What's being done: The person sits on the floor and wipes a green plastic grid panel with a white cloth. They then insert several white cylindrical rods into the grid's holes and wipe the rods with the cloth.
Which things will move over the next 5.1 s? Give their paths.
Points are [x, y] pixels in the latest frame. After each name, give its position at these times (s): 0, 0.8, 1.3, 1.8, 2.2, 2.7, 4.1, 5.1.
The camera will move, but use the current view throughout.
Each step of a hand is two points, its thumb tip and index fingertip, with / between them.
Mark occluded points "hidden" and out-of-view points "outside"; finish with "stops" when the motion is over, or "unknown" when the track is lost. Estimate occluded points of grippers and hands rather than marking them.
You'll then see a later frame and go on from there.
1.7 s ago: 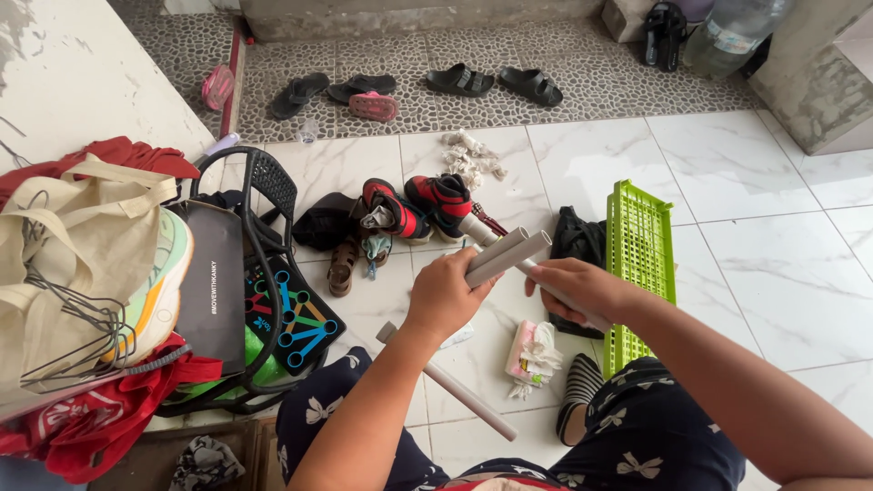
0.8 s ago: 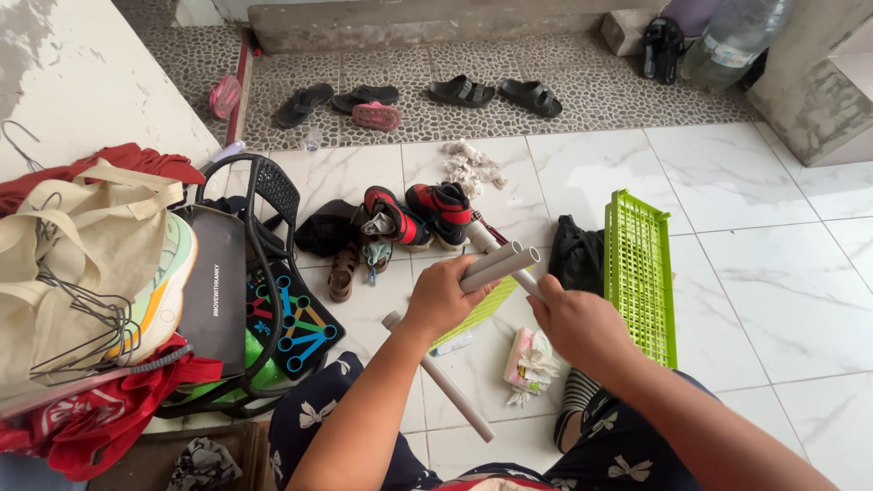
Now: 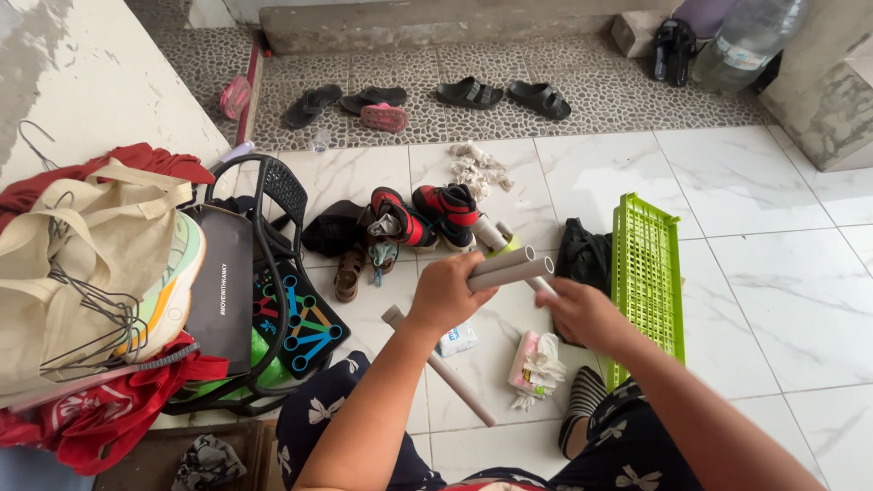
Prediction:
green plastic grid panel: [471, 280] [447, 319] [457, 312] [459, 308] [456, 312] [457, 299] [482, 265] [468, 269]
bunch of white rods: [505, 269] [488, 249] [483, 237] [481, 237] [478, 238] [467, 234] [492, 261] [501, 260]
white plastic rod: [548, 293] [592, 276] [510, 260] [501, 246] [490, 241] [476, 234] [502, 264] [509, 264]
white plastic rod: [461, 389] [478, 383] [491, 379] [490, 378] [491, 385] [501, 373] [536, 289] [538, 294]
left hand: [497, 287]/[481, 271] [495, 260]/[474, 264] [501, 257]/[485, 256] [492, 255]/[482, 255] [508, 277]/[486, 268] [482, 263]/[467, 247] [493, 281]/[477, 268] [484, 278]/[470, 257]
right hand: [546, 284]/[541, 301] [576, 278]/[568, 290] [504, 265]/[493, 250] [485, 267]/[488, 248] [486, 270]/[489, 242] [496, 295]/[503, 250] [517, 282]/[522, 301] [517, 292]/[530, 279]

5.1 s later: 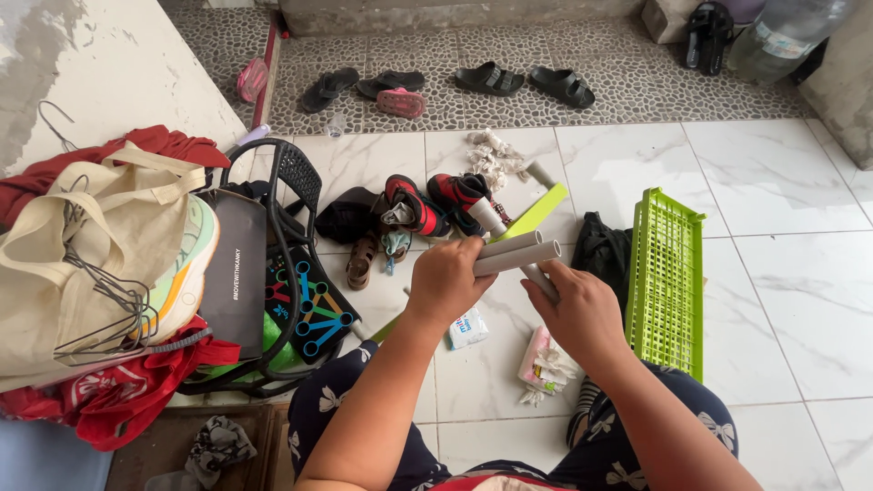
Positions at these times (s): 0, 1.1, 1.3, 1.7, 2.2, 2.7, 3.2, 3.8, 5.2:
green plastic grid panel: [477, 262] [481, 259] [480, 259] [481, 258] [485, 265] [485, 259] [474, 253] [479, 225] [472, 279]
bunch of white rods: [511, 254] [512, 261] [506, 254] [503, 256] [496, 249] [496, 251] [498, 243] [392, 227] [367, 318]
white plastic rod: [548, 289] [552, 298] [552, 291] [550, 303] [539, 291] [537, 292] [543, 281] [543, 255] [498, 258]
left hand: [493, 272]/[480, 250] [496, 272]/[480, 256] [496, 271]/[481, 249] [494, 273]/[481, 250] [490, 269]/[474, 256] [489, 270]/[474, 253] [485, 261]/[469, 248] [431, 222]/[420, 217] [388, 307]/[371, 315]
right hand: [526, 287]/[541, 274] [529, 300]/[523, 292] [533, 292]/[536, 278] [526, 295]/[516, 301] [522, 296]/[520, 299] [521, 299]/[530, 303] [534, 286]/[544, 282] [527, 272]/[533, 272] [485, 275]/[492, 263]

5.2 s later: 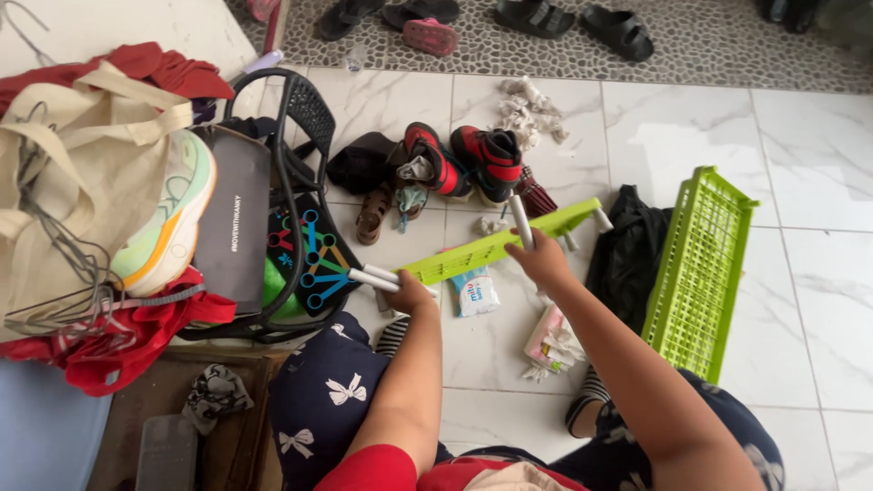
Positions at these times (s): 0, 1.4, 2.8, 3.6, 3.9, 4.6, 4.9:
green plastic grid panel: [491, 247] [488, 251] [486, 265] stops
bunch of white rods: [378, 278] [408, 277] [546, 273] [561, 238] [603, 237] [578, 251] [557, 248]
white plastic rod: [525, 232] [529, 275] [561, 276] [580, 235] [620, 252] [607, 250] [590, 252]
white cloth wipe: hidden hidden [561, 328] [623, 234] [702, 220] [660, 240] [625, 234]
left hand: [400, 269]/[382, 274] [423, 269]/[423, 273] [567, 289]/[560, 289] [583, 256]/[577, 255] [613, 276]/[607, 264] [590, 285]/[589, 268] [574, 282]/[575, 277]
right hand: [509, 249]/[517, 236] [502, 275]/[511, 270] [552, 345]/[567, 330] [627, 234]/[627, 234] [679, 221]/[695, 200] [645, 237]/[651, 216] [627, 231]/[604, 219]

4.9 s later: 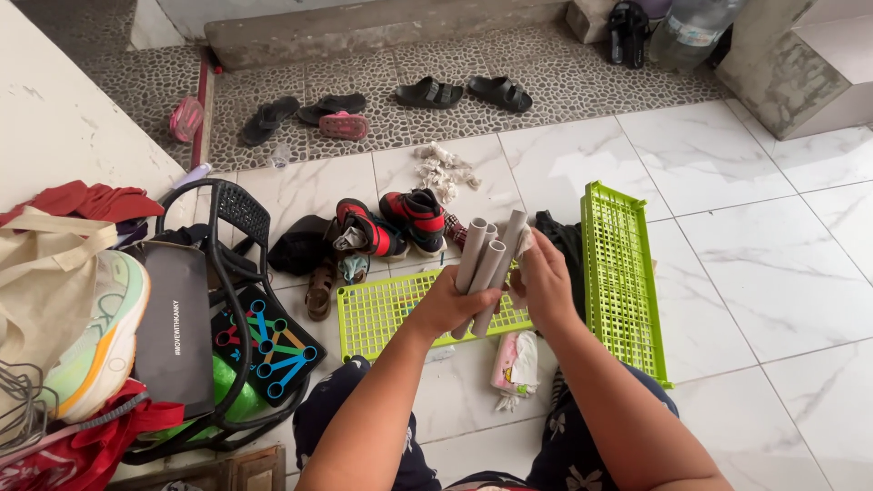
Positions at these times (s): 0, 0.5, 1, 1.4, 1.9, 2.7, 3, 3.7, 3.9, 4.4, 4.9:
bunch of white rods: [475, 269] [483, 274] [484, 283] [483, 281] [469, 259] [435, 278] [437, 277] [436, 275] [435, 273] [428, 276] [410, 311]
white plastic rod: [502, 266] [514, 273] [513, 277] [515, 269] [517, 245] [467, 317] [466, 313] [466, 317] [467, 315] [472, 316] [471, 276]
white cloth wipe: [525, 245] [547, 235] [543, 263] [542, 262] hidden hidden hidden hidden hidden hidden hidden
left hand: [494, 294]/[497, 291] [495, 313]/[502, 307] [492, 326]/[492, 312] [489, 319]/[490, 297] [494, 295]/[487, 274] [448, 312]/[427, 295] [455, 322]/[433, 298] [452, 316]/[436, 298] [449, 313]/[433, 296] [445, 308]/[428, 296] [453, 250]/[456, 246]
right hand: [525, 242]/[507, 237] [555, 228]/[549, 207] [538, 264]/[539, 249] [536, 257]/[541, 247] [516, 253]/[513, 244] [467, 290]/[468, 300] [461, 293]/[467, 297] [462, 291]/[467, 300] [463, 291]/[468, 300] [470, 288]/[467, 296] [475, 253]/[468, 259]

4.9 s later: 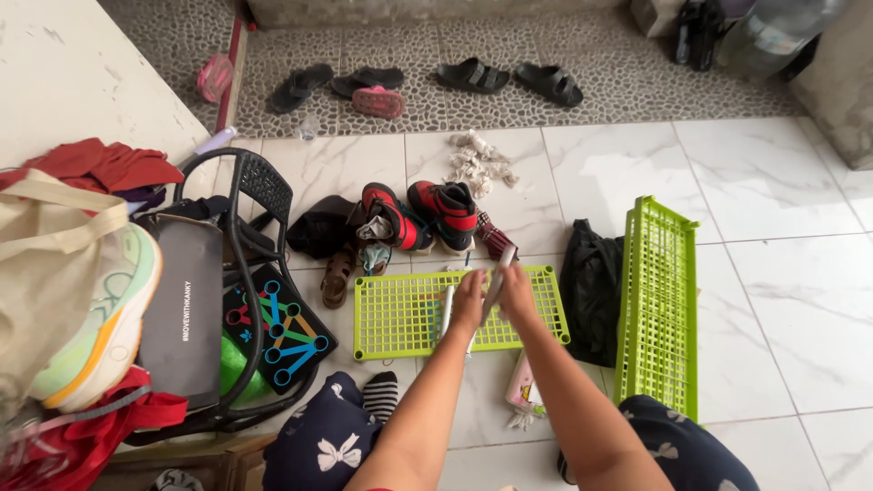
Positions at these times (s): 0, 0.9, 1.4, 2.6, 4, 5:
white plastic rod: [496, 284] [555, 267] [542, 270] [483, 244] [486, 248] [523, 276]
white cloth wipe: hidden [595, 230] [580, 225] [527, 286] [519, 296] [514, 289]
left hand: [483, 257]/[485, 252] [536, 294]/[533, 273] [536, 293]/[531, 275] [516, 282]/[512, 277] [495, 273]/[494, 272] [493, 274]/[502, 262]
right hand: [504, 261]/[495, 265] [590, 238]/[586, 225] [580, 234]/[584, 230] [547, 268]/[556, 259] [531, 276]/[523, 263] [533, 280]/[530, 251]

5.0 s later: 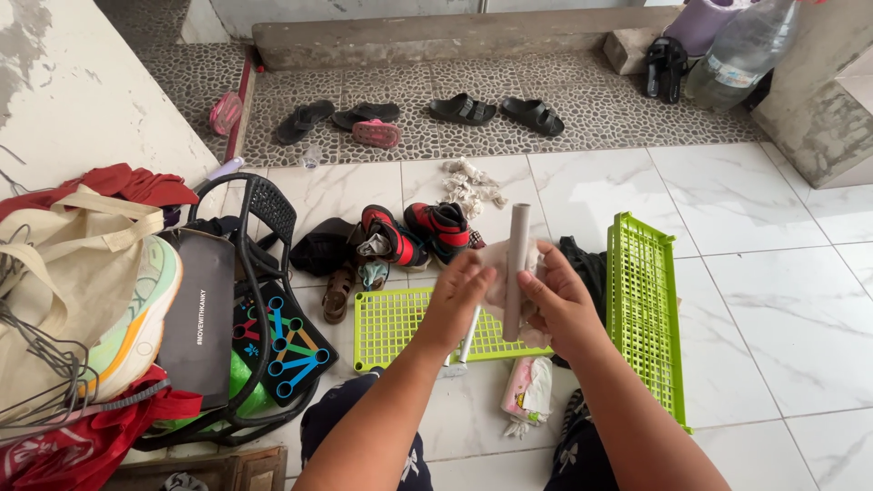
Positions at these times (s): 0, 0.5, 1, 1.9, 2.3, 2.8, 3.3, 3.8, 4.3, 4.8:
white plastic rod: [516, 271] [538, 253] [529, 251] [556, 260] [570, 253] [569, 236] [584, 242] [576, 245] [593, 262] [590, 257]
white cloth wipe: [507, 284] [538, 279] [509, 280] [526, 301] [541, 292] [522, 294] [523, 280] [522, 287] [509, 310] [526, 309]
left hand: [487, 268]/[496, 260] [506, 276]/[523, 276] [492, 267]/[514, 299] [522, 298]/[538, 322] [521, 314]/[541, 302] [513, 293]/[522, 298] [509, 295]/[511, 281] [505, 294]/[507, 285] [520, 308]/[541, 292] [521, 303]/[535, 305]
right hand: [525, 274]/[522, 249] [529, 265]/[533, 252] [544, 262]/[513, 243] [566, 254]/[544, 260] [586, 241]/[558, 243] [542, 261]/[537, 253] [553, 259]/[544, 254] [541, 278]/[543, 252] [532, 297]/[536, 288] [536, 288]/[537, 275]

